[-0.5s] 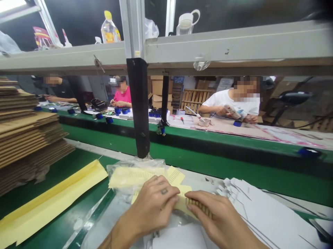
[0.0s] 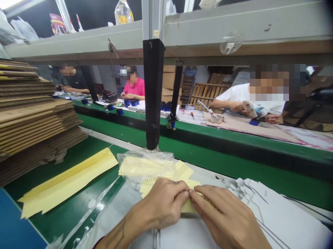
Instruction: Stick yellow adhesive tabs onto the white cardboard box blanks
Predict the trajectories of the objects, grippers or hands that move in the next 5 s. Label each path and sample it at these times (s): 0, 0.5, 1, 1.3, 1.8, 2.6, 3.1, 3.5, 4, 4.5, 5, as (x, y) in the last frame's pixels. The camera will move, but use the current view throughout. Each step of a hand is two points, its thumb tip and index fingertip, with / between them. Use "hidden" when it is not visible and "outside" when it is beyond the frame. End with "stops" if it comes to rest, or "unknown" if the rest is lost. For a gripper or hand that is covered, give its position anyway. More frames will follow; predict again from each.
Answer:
yellow adhesive tab strip: (186, 205) (179, 179) (179, 179) (180, 180) (181, 179) (181, 178) (182, 179) (188, 191) (188, 210) (182, 184) (183, 187)
white cardboard box blank: (185, 234) (185, 234) (185, 234) (185, 234) (186, 242) (198, 240) (270, 236) (288, 220) stops
left hand: (186, 193)/(189, 202) (174, 173)/(177, 179) (174, 174)/(176, 178) (175, 175)/(177, 179) (175, 174)/(177, 179) (177, 175)/(180, 178) (177, 175)/(180, 179) (184, 185)/(188, 190) (187, 193)/(186, 206) (176, 176)/(177, 186) (177, 179)/(178, 187)

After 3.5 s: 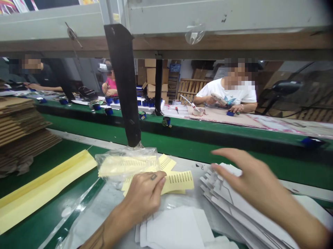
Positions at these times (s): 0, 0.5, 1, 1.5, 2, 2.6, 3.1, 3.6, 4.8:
yellow adhesive tab strip: (165, 183) (163, 201) (160, 177) (161, 180) (161, 178) (160, 177) (156, 174) (164, 184) (161, 183)
white cardboard box blank: (177, 230) (177, 230) (177, 230) (177, 230) (177, 230) (172, 232) (210, 207) (255, 200) (266, 203)
left hand: (162, 178)/(166, 182) (164, 185)/(163, 197) (153, 171)/(156, 180) (155, 173)/(156, 180) (155, 173)/(157, 180) (155, 171)/(157, 179) (152, 168)/(155, 175) (160, 176)/(163, 182) (158, 176)/(160, 184)
right hand: (216, 166)/(215, 158) (178, 190)/(167, 192) (162, 218)/(162, 227) (162, 221)/(159, 227) (164, 219)/(161, 228) (165, 222)/(160, 224) (188, 190)/(181, 162) unknown

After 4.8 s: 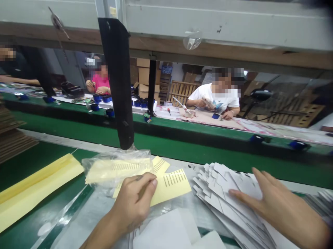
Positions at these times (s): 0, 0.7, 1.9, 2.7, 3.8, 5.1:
yellow adhesive tab strip: (158, 188) (159, 190) (159, 189) (159, 189) (164, 202) (170, 215)
white cardboard box blank: (252, 201) (248, 205) (273, 205) (241, 197) (237, 194) (237, 194)
left hand: (154, 180)/(157, 189) (156, 182)/(158, 191) (155, 180)/(158, 188) (156, 181)/(159, 188) (160, 193)/(164, 201) (167, 205)/(167, 217)
right hand: (233, 187)/(250, 173) (239, 237)/(234, 186) (271, 179)/(260, 167) (214, 218)/(205, 186) (196, 191)/(196, 165) (182, 211)/(176, 200)

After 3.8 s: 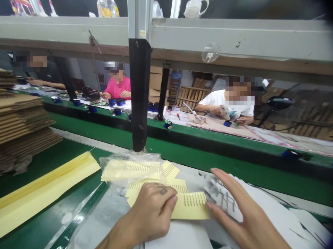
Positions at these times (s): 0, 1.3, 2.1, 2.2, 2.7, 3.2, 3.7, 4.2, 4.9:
yellow adhesive tab strip: (177, 206) (184, 219) (161, 184) (163, 185) (166, 190) (167, 191) (167, 191) (167, 190) (164, 186)
white cardboard box blank: (180, 237) (180, 237) (180, 237) (180, 237) (180, 237) (180, 237) (180, 237) (180, 237) (187, 237)
left hand: (173, 196)/(177, 205) (180, 209)/(180, 221) (156, 174)/(158, 185) (157, 177)/(159, 186) (162, 181)/(162, 191) (162, 181)/(164, 192) (162, 182)/(163, 192) (162, 182)/(163, 192) (158, 176)/(160, 185)
right hand: (209, 199)/(209, 172) (196, 217)/(190, 205) (170, 239)/(167, 244) (170, 237)/(165, 244) (166, 236)/(163, 243) (167, 237)/(163, 244) (165, 234)/(161, 242) (165, 236)/(159, 242) (176, 220)/(168, 216)

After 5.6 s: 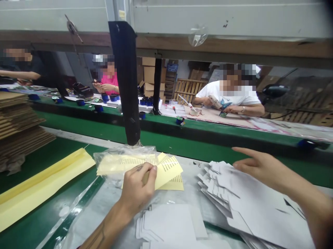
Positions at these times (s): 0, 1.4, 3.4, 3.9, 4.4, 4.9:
yellow adhesive tab strip: (159, 174) (166, 190) (173, 210) (174, 211) (146, 168) (150, 171)
white cardboard box blank: (255, 201) (226, 190) stops
left hand: (154, 166)/(155, 176) (163, 181)/(164, 191) (170, 202)/(165, 210) (170, 200)/(165, 210) (141, 162)/(144, 171) (145, 167)/(149, 175)
right hand: (239, 156)/(235, 147) (209, 202)/(210, 169) unknown

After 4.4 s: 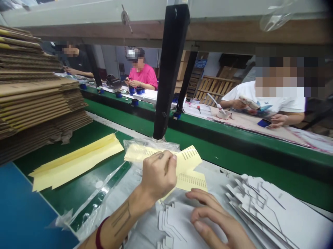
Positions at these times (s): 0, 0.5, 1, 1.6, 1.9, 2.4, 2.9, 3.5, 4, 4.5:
yellow adhesive tab strip: (178, 164) (182, 168) (184, 170) (184, 169) (185, 170) (185, 172) (198, 194) (204, 208) (204, 209) (191, 179)
white cardboard box blank: (193, 227) (193, 227) (193, 227) (194, 226) (210, 224) (256, 222) (301, 220) stops
left hand: (173, 157)/(175, 166) (177, 163)/(180, 172) (179, 164)/(180, 173) (179, 164)/(181, 174) (180, 165)/(182, 173) (181, 163)/(183, 171) (194, 184)/(193, 196) (200, 200)/(196, 210) (201, 198)/(198, 208) (186, 171)/(187, 180)
right hand: (195, 220)/(194, 225) (186, 217)/(185, 224) (185, 215)/(183, 223) (187, 214)/(184, 220) (199, 210)/(193, 195) unknown

